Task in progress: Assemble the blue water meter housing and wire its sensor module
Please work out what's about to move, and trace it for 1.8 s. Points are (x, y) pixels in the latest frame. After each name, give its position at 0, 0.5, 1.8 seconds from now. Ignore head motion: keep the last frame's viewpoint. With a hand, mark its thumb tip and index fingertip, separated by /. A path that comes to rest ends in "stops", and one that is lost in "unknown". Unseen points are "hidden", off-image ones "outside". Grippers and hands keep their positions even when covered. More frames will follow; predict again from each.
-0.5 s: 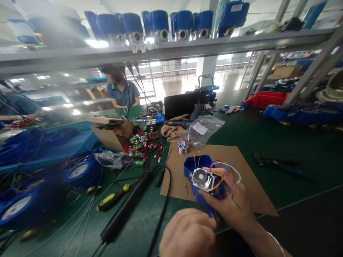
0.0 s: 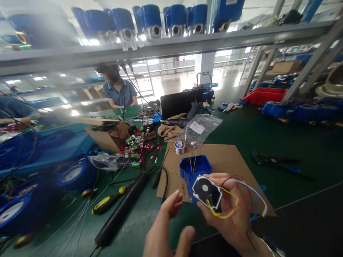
black and white sensor module with wires: (207, 192) (214, 229) (212, 188)
right hand: (200, 197)/(211, 187) (215, 243)/(205, 209) (209, 208)/(216, 168)

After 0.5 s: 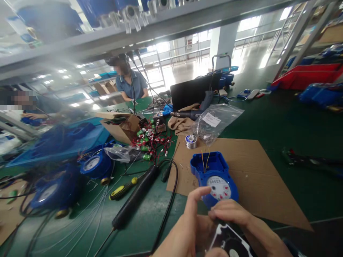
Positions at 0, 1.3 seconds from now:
black and white sensor module with wires: (230, 244) (228, 194)
left hand: (230, 236)/(211, 192) (217, 177)/(225, 181)
right hand: outside/(219, 217) (223, 215)/(234, 170)

